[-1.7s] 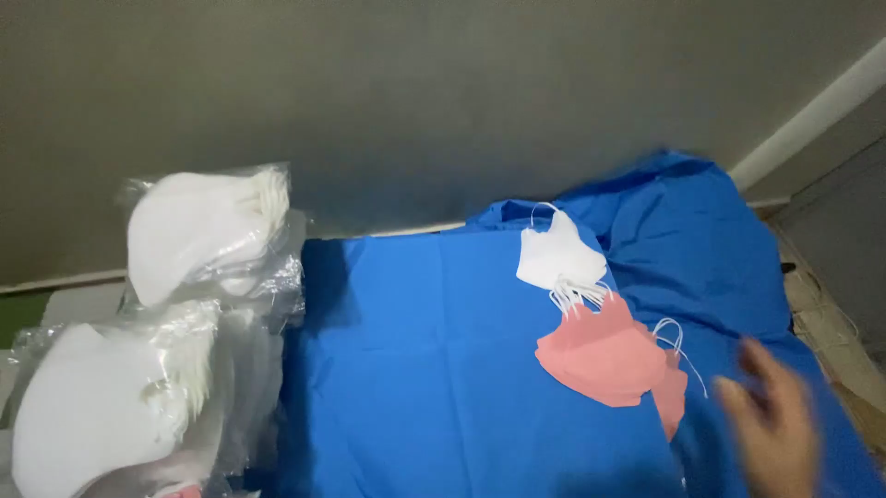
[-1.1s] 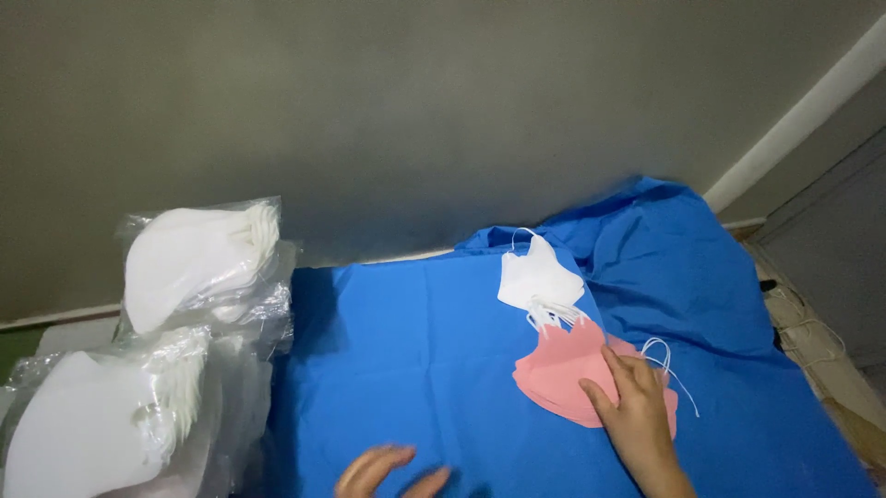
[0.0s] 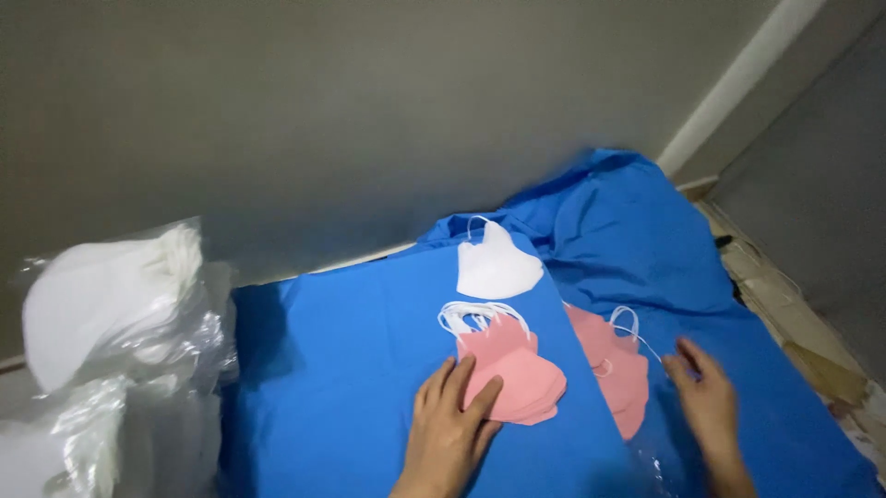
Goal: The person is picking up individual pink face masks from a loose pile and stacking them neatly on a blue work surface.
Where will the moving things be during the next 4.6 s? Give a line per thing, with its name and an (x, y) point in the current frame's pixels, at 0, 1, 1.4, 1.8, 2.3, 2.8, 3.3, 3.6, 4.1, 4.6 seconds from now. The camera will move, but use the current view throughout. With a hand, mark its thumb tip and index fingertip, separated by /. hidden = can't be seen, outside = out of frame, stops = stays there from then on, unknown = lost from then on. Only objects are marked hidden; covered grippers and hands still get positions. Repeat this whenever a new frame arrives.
small stack of pink masks: (509, 373) (484, 418) stops
thick bundle of pink masks: (619, 376) (653, 376) (768, 374) (596, 352) (526, 353) stops
pink face mask: hidden hidden hidden hidden hidden (463, 378) (344, 482) outside (345, 426) (349, 396)
left hand: (498, 416)/(496, 382) (499, 425)/(485, 362) (506, 421)/(457, 348) (494, 409)/(431, 342) (495, 403)/(465, 351) (438, 386)/(385, 341) (314, 393)/(313, 358) (358, 393)/(329, 357) (300, 374)/(281, 350) (324, 365)/(319, 343)
right hand: (667, 359)/(678, 339) (667, 373)/(675, 381) (793, 372)/(802, 374) (632, 346)/(650, 311) (535, 385)/(564, 331) (518, 369)/(525, 322) (461, 395)/(463, 330) (439, 383)/(448, 317) (421, 376)/(423, 329) (418, 373)/(415, 342)

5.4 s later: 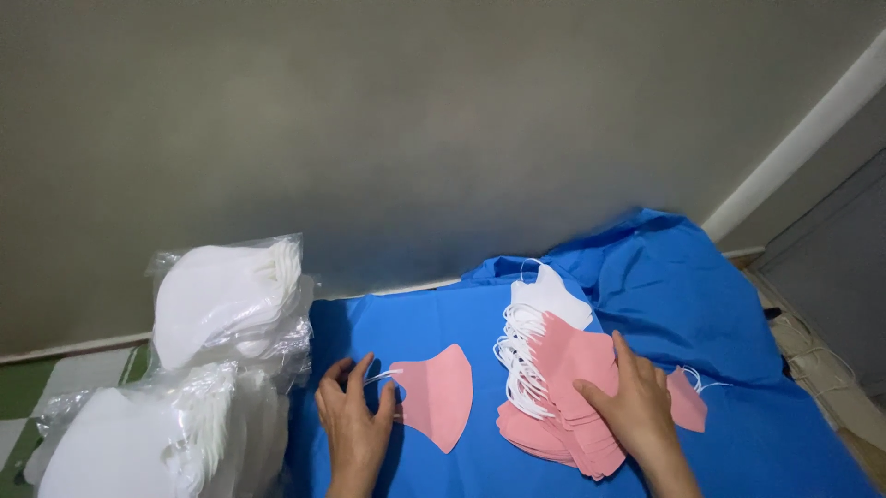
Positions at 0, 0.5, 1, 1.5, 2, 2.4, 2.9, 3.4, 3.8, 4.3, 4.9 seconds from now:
pink face mask: (576, 360) (568, 359) (573, 351) (488, 414) (435, 395) (429, 397) (428, 400) (429, 395) stops
left hand: (389, 387)/(372, 358) (390, 386)/(373, 358) (388, 389)/(371, 359) (410, 423)/(417, 355) (369, 384)/(370, 378) (376, 388)/(375, 366) (379, 389)/(374, 364) (378, 386)/(375, 373) (379, 389)/(377, 366) stops
right hand: (576, 380)/(619, 334) (578, 375)/(592, 319) (605, 338)/(611, 304) (537, 378)/(529, 369) (468, 370)/(468, 337) (463, 378)/(461, 346) (466, 375)/(464, 351) (437, 440)/(439, 397) (493, 420)/(488, 387) (581, 383)/(615, 337) (578, 382)/(578, 327)

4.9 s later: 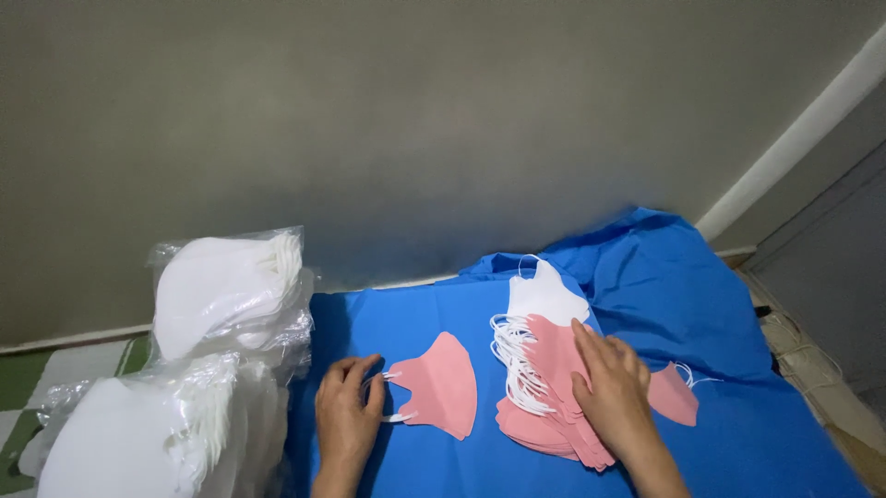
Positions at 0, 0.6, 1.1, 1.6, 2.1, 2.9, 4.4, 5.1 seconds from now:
pink face mask: (561, 356) (560, 355) (573, 347) (491, 413) (444, 383) (439, 371) stops
left hand: (377, 379)/(377, 357) (376, 380)/(377, 357) (377, 380)/(377, 356) (454, 428)/(424, 341) (382, 383)/(384, 376) (384, 382)/(386, 365) stops
right hand: (575, 374)/(576, 321) (580, 361)/(584, 311) (617, 329)/(615, 315) (530, 367)/(518, 359) (467, 353)/(461, 327) (582, 345)/(588, 320) (572, 345)/(596, 337) (575, 346)/(596, 335)

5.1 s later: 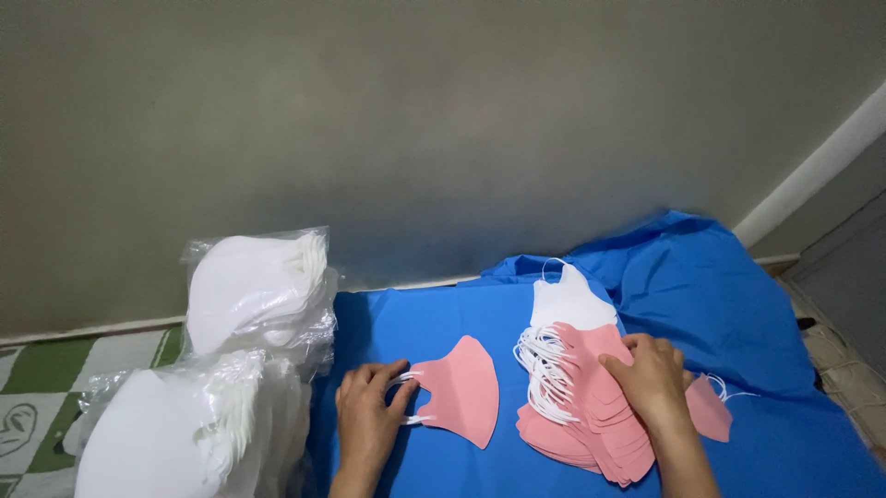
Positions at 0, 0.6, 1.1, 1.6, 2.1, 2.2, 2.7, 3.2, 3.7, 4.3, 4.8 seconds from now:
pink face mask: (592, 364) (605, 354) (485, 405) (455, 391) (459, 394) (460, 384) (460, 384) (460, 384) (460, 384) hidden hidden
pink face mask: hidden hidden hidden hidden hidden hidden (601, 377) (601, 370) (477, 388) (458, 389) (460, 388)
left hand: (412, 383)/(406, 364) (415, 383)/(406, 365) (447, 402)/(446, 372) (401, 383)/(403, 380) (397, 386)/(397, 376) (396, 384)/(396, 370) (405, 379)/(395, 366) (419, 380)/(404, 356) (402, 380)/(403, 362) (396, 386)/(400, 367) (398, 387)/(395, 363)
right hand: (601, 354)/(624, 344) (643, 329)/(641, 329) (527, 363)/(524, 355) (480, 357)/(487, 354) (480, 379)/(482, 346) (517, 385)/(524, 352) (601, 386)/(641, 365) (627, 376)/(632, 375) (510, 384)/(515, 342) (488, 393)/(485, 356) (493, 403)/(492, 362)

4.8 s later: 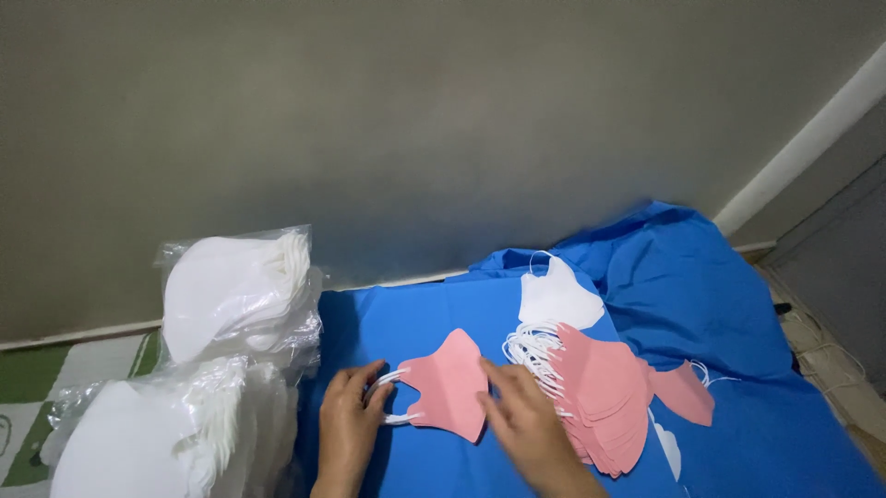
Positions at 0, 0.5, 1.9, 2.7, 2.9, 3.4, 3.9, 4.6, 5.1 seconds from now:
pink face mask: hidden (594, 371) (587, 365) (588, 366) (589, 367) (566, 405) (445, 393) (449, 379) (449, 379)
left hand: (386, 386)/(383, 361) (391, 382)/(382, 360) (395, 387)/(389, 361) (400, 387)/(400, 363) (401, 386)/(399, 364) (422, 393)/(400, 340) (390, 380)/(396, 373) (395, 384)/(387, 361) (392, 377)/(382, 360)
right hand: (482, 398)/(480, 358) (603, 372)/(638, 360) (601, 375)/(608, 339) (606, 378)/(615, 334) (605, 372)/(615, 334) (596, 415)/(595, 382) (479, 375)/(469, 337) (501, 380)/(497, 349) (593, 379)/(633, 341)

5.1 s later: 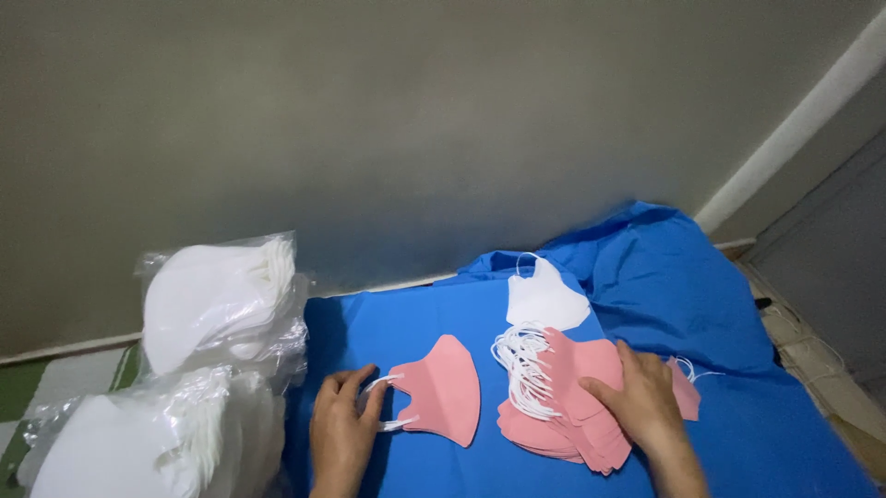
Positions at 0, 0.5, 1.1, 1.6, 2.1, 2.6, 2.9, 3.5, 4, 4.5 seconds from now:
pink face mask: (581, 373) (579, 371) (585, 370) (475, 412) (433, 393) (428, 392) (438, 382) stops
pink face mask: hidden hidden hidden hidden hidden hidden hidden (584, 377) (588, 372) (485, 399)
left hand: (383, 385)/(372, 367) (381, 385)/(372, 368) (388, 387)/(377, 367) (432, 426)/(416, 361) (378, 389)/(380, 378) (376, 392)/(382, 377) (388, 387)/(371, 357) (399, 395)/(398, 373) (400, 394)/(399, 370) (442, 424)/(430, 367)
right hand: (583, 380)/(621, 340) (588, 376)/(623, 333) (602, 369)/(627, 324) (512, 403)/(515, 352) (463, 382)/(466, 340) (459, 387)/(464, 342) (532, 373)/(541, 342) (581, 382)/(619, 348) (593, 381)/(614, 358) (515, 395)/(509, 387)

